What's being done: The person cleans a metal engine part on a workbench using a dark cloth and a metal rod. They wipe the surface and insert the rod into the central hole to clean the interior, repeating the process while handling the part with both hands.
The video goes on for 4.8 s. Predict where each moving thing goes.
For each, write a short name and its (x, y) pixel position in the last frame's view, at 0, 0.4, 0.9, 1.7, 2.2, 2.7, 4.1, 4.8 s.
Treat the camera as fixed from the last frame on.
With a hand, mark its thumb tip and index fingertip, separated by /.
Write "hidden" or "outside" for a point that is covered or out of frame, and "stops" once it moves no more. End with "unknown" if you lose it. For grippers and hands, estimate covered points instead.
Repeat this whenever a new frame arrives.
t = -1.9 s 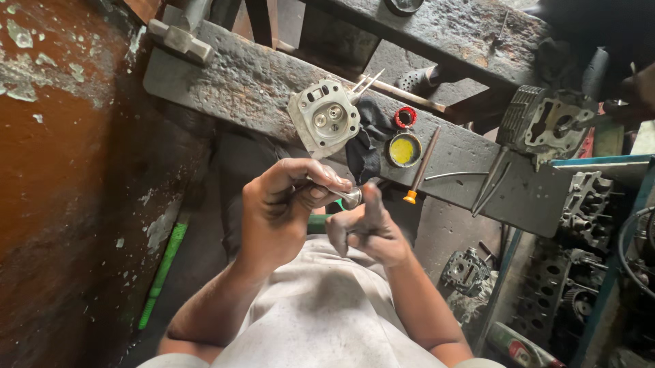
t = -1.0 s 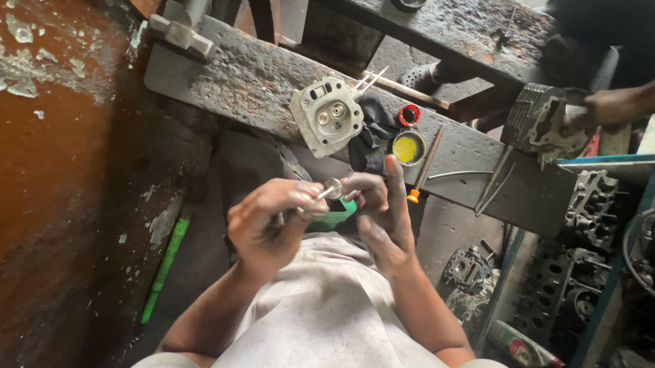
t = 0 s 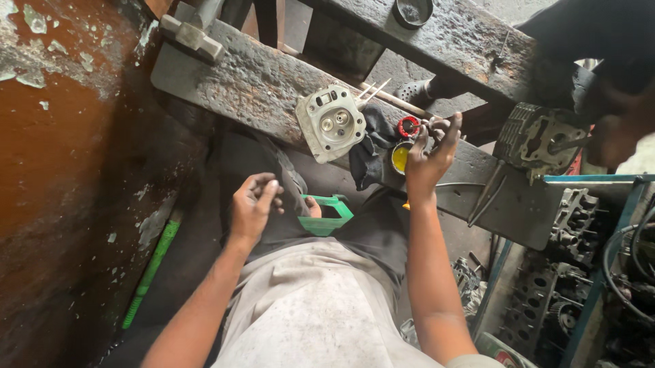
small metal engine valve: (422, 126) (418, 126) (419, 124) (338, 121) stops
dark cloth rag: (372, 150) (372, 150) (372, 150) (372, 150) (372, 150) (372, 150) (317, 204) (276, 204)
left hand: (274, 183)/(276, 177) (256, 180)/(261, 175) (257, 180)/(261, 175) (254, 179)/(257, 172) (255, 179)/(257, 172) (255, 181)/(258, 172) (282, 181)/(312, 200) (259, 168)/(265, 173)
right hand: (425, 130)/(461, 111) (416, 129)/(444, 107) (420, 129)/(456, 112) (344, 127)/(363, 106) (346, 147)/(357, 105) (366, 172)/(384, 147) (306, 267)/(300, 227) (296, 280)/(292, 254)

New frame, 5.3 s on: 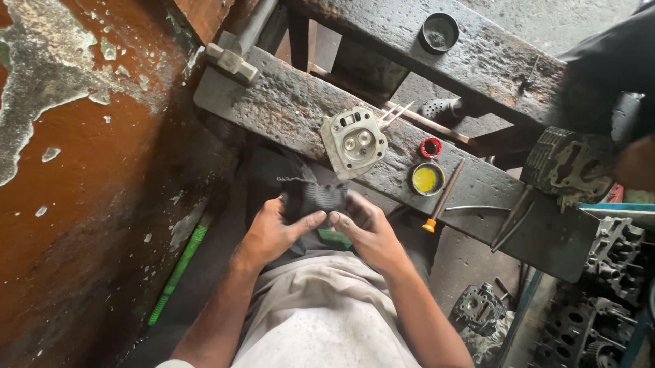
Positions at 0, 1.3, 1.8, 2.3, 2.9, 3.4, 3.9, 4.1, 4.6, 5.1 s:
dark cloth rag: (311, 202) (339, 207) (365, 213) (370, 157) (374, 156) (376, 147) (380, 153) (376, 155) (376, 149) (376, 150)
left hand: (324, 217)/(322, 207) (331, 183)/(324, 191) (356, 201)/(348, 205) (361, 108)/(353, 94) (377, 108)/(367, 102) stops
right hand: (336, 216)/(331, 200) (350, 211)/(350, 217) (385, 211)/(374, 220) (374, 170)/(370, 147) (381, 172)/(372, 148) (384, 167)/(373, 148) stops

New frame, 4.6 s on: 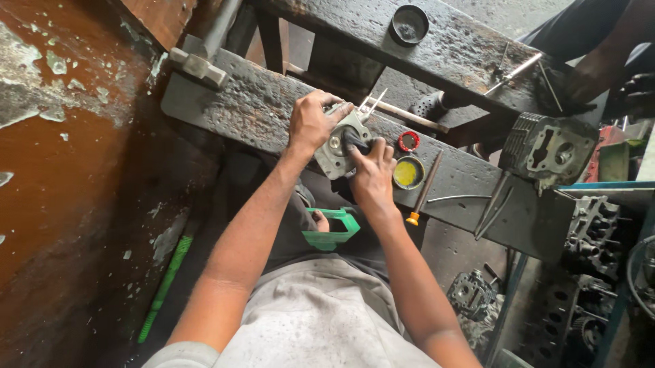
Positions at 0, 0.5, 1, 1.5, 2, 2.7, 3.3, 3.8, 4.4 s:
dark cloth rag: (352, 151) (353, 151) (359, 174) (355, 206) (326, 226) (309, 217) (299, 212) (296, 211) (305, 227)
lapping rod with suction cup tip: (491, 202) (491, 202) (491, 202) (491, 202) (491, 202) (498, 201) (524, 189) (368, 213) (331, 226)
left hand: (352, 107)/(341, 100) (351, 108)/(340, 101) (352, 107)/(340, 102) (349, 211)/(360, 183) (324, 238)/(332, 223) (308, 205)/(306, 203) (304, 197)/(293, 205) (279, 209)/(291, 195) (304, 222)/(295, 190)
right hand: (361, 169)/(349, 148) (364, 167)/(350, 148) (371, 179)/(357, 154) (346, 227)/(351, 214) (356, 242)/(342, 228) (481, 216)/(487, 221) (502, 206)/(512, 215) (380, 228)/(376, 207) (339, 251)/(326, 226)

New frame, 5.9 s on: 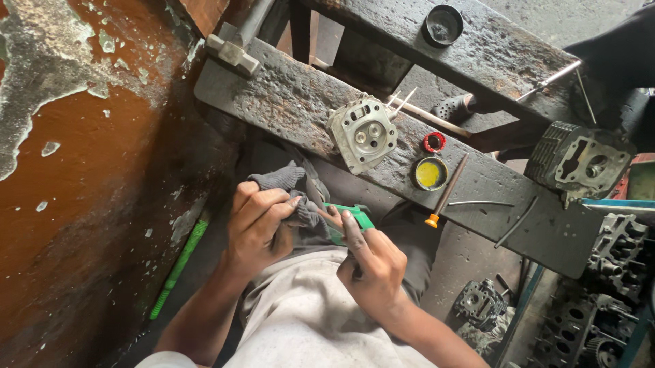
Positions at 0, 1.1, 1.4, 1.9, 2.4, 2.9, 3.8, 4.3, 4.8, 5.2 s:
dark cloth rag: (289, 193) (287, 179) (307, 191) (331, 212) (361, 229) (309, 190) (277, 65) (272, 80) stops
lapping rod with suction cup tip: (327, 218) (305, 213) (313, 196) (323, 179) (387, 217) (532, 162) (405, 152) (395, 137) (399, 132) (399, 132)
left hand: (283, 214)/(294, 202) (328, 175)/(307, 200) (328, 164)/(315, 185) (350, 201)/(339, 212) (369, 232)/(357, 223) (317, 169)/(305, 158) (297, 112)/(290, 99) (331, 116)/(326, 102) (338, 122)/(341, 108) (338, 121)/(340, 108)
right hand: (357, 254)/(345, 210) (317, 247)/(319, 247) (324, 241)/(323, 245) (327, 239)/(322, 242) (372, 225)/(368, 220) (500, 186)/(527, 155) (389, 146)/(391, 136) (377, 138)/(378, 130) (378, 134)/(383, 127) (375, 132)/(383, 126)

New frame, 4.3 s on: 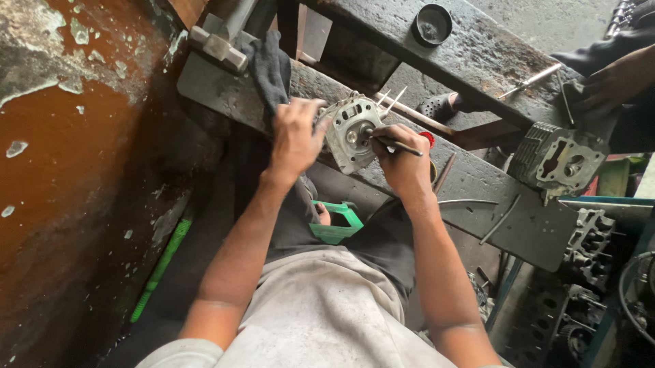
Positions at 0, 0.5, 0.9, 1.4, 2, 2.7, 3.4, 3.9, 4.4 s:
left hand: (326, 119)/(321, 104) (333, 124)/(335, 110) (333, 124)/(335, 111) (333, 123)/(335, 107) (330, 123)/(330, 106) (331, 124)/(331, 107) (448, 148)/(435, 80) (441, 83)/(436, 32) (447, 138)/(428, 64)
right hand: (372, 142)/(374, 134) (373, 138)/(378, 131) (370, 135)/(379, 129) (368, 133)/(381, 124) (410, 136)/(424, 137) (384, 138)/(413, 132) (445, 125)/(431, 107) (432, 157)/(428, 120) (412, 159)/(415, 124)

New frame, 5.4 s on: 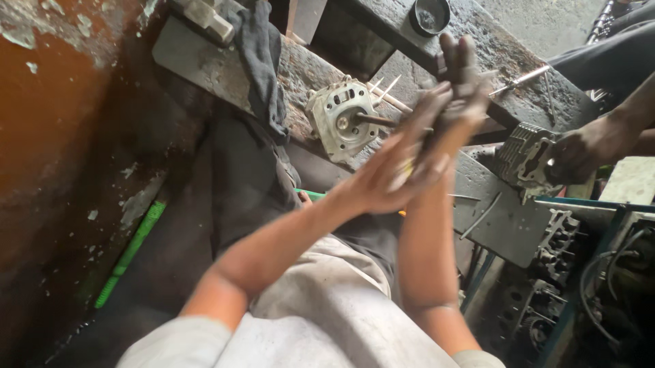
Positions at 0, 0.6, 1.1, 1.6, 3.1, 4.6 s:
lapping rod with suction cup tip: (399, 126) (388, 136) (402, 134) (402, 134) (391, 138) (399, 136)
left hand: (433, 149)/(424, 91) (453, 104)/(447, 50) (456, 159)/(449, 100) (447, 209)/(437, 137) (449, 111)/(448, 59) (308, 135)/(294, 120)
right hand: (491, 86)/(447, 67) (436, 140)/(433, 107) (463, 116)/(459, 87) (481, 95)/(486, 64) (430, 139)/(428, 112) (438, 123)/(424, 154)

